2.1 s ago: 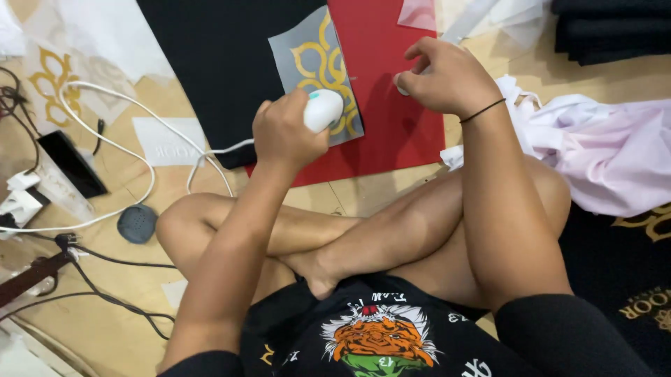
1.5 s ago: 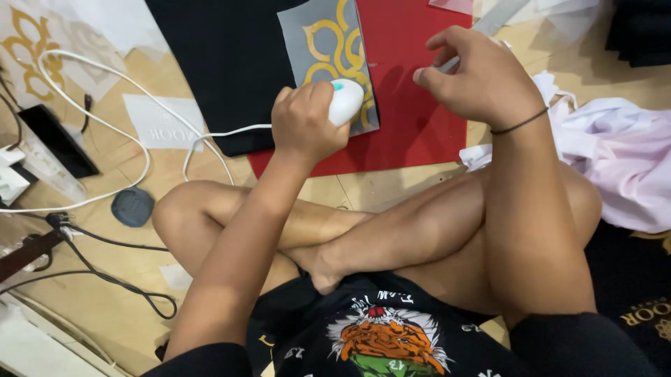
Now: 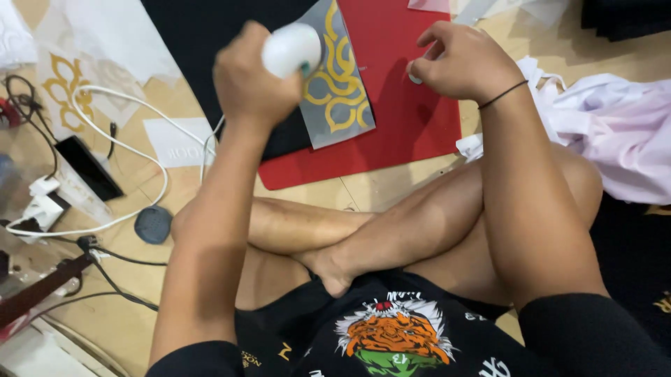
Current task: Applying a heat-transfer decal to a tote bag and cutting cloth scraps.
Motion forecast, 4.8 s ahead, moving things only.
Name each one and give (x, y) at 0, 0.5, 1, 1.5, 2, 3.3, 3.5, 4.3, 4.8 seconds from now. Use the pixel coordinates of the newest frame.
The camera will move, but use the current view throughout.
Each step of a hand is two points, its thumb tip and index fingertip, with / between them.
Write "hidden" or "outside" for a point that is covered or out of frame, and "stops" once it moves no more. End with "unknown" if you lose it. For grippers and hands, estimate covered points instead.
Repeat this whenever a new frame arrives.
white and teal mini iron: (287, 52) (302, 56) (307, 69) (345, 67) (331, 70) (269, 16) (271, 20) (285, 1) (95, 138)
left hand: (293, 60)/(272, 49) (303, 72)/(292, 62) (312, 75)/(301, 61) (343, 84)/(333, 75) (335, 83)/(323, 67) (280, 31)/(262, 5) (285, 27)/(261, 3) (301, 9)/outside (178, 78)/(150, 72)
right hand: (416, 70)/(427, 44) (393, 72)/(403, 43) (407, 74)/(420, 48) (400, 70)/(409, 41) (406, 70)/(419, 46) (403, 62)/(417, 34) (401, 59)/(416, 30) (399, 61)/(414, 31) (443, 65)/(463, 34)

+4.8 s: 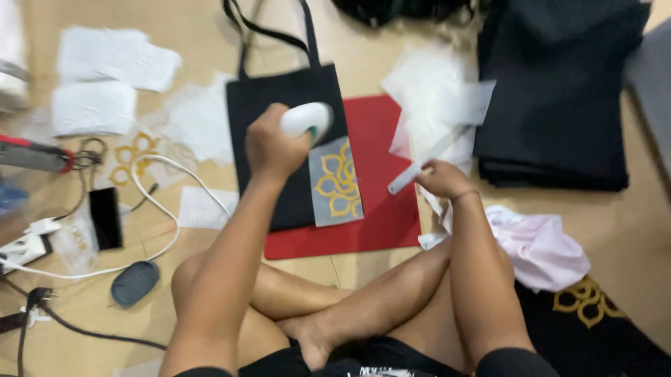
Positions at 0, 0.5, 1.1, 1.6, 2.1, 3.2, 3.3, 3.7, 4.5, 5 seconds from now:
white and teal mini iron: (302, 123) outside (118, 282) (121, 308) stops
white cloth scrap: (533, 246) (533, 246) (533, 204) (411, 227) (350, 208) (415, 232) (406, 227) (414, 221) (379, 206) (379, 205)
left hand: (301, 129)/(290, 121) (21, 274)/outside (135, 269)/(128, 259) (190, 268)/(164, 254) (286, 240)/(277, 224) (313, 238)/(304, 221) (312, 239)/(302, 221) (316, 242)/(309, 223) (318, 237)/(312, 227) (323, 235)/(313, 226)
right hand: (416, 180)/(425, 170) (493, 200)/(490, 199) (560, 194)/(557, 188) (431, 216)/(409, 208) (363, 208)/(359, 179) (359, 217)/(356, 213) (356, 208)/(353, 203) (359, 202)/(355, 199) (354, 165)/(350, 161) (337, 184)/(331, 181)

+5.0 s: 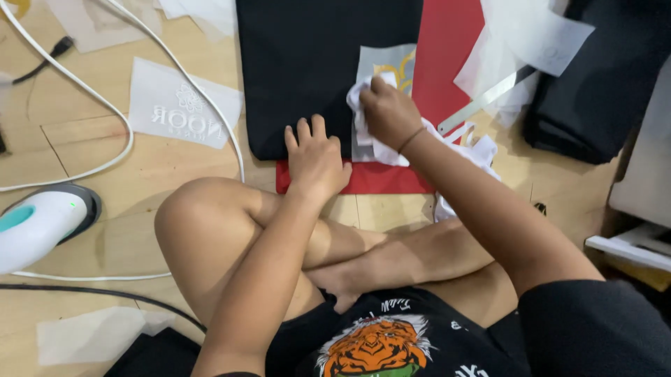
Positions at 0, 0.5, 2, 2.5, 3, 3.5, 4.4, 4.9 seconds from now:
white cloth scrap: (419, 147) (441, 151) (452, 175) (450, 161) (571, 189) outside (654, 177) (602, 170)
left hand: (346, 168)/(331, 154) (348, 165)/(334, 148) (358, 149)/(351, 131) (354, 148)/(347, 132) (356, 137)/(349, 122) (353, 142)/(347, 121) (471, 187)/(474, 179) (409, 136)/(405, 139)
right hand: (368, 109)/(364, 102) (370, 121)/(366, 114) (458, 179)/(461, 167) (465, 178)/(468, 173) (584, 217)/(598, 192) outside outside unknown

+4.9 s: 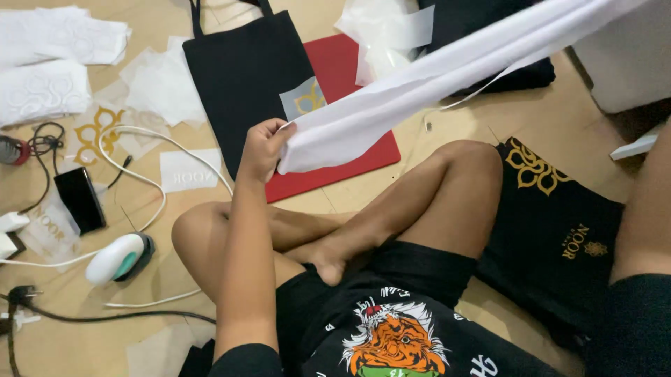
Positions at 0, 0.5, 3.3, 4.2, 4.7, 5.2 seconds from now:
white cloth scrap: (451, 71) (438, 127) (399, 110) (399, 110) (399, 110) (390, 109)
gold thread snips: hidden hidden hidden (337, 168) (318, 173) (322, 174)
left hand: (292, 128)/(295, 133) (312, 123)/(312, 131) unknown

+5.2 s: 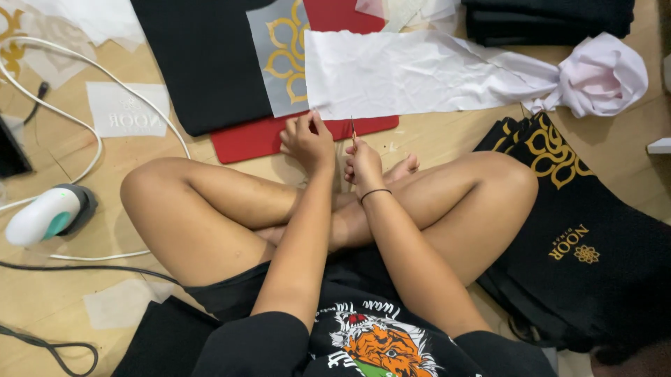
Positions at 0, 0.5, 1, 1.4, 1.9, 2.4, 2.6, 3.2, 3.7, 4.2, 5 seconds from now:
white cloth scrap: (472, 73) (475, 81) (477, 88) (474, 86) (476, 85) (466, 81) (463, 81) (461, 83) stops
gold thread snips: (353, 134) (358, 136) (376, 137) (382, 126) (386, 128) (385, 128) (384, 126) (386, 131) (387, 133) (388, 132) (390, 127)
left hand: (317, 116)/(313, 117) (310, 117)/(307, 121) (308, 104)/(308, 105) (307, 115)/(307, 116) (367, 123)/(370, 139) (375, 121)/(370, 136) stops
right hand: (358, 139)/(350, 151) (361, 138)/(352, 151) (382, 140)/(368, 151) (386, 131)/(375, 142) (389, 133)/(379, 147) (388, 134)/(380, 147) (389, 131)/(381, 145) (392, 135)/(383, 149) (391, 137)/(384, 151) (393, 137)/(383, 153) (394, 134)/(386, 147)

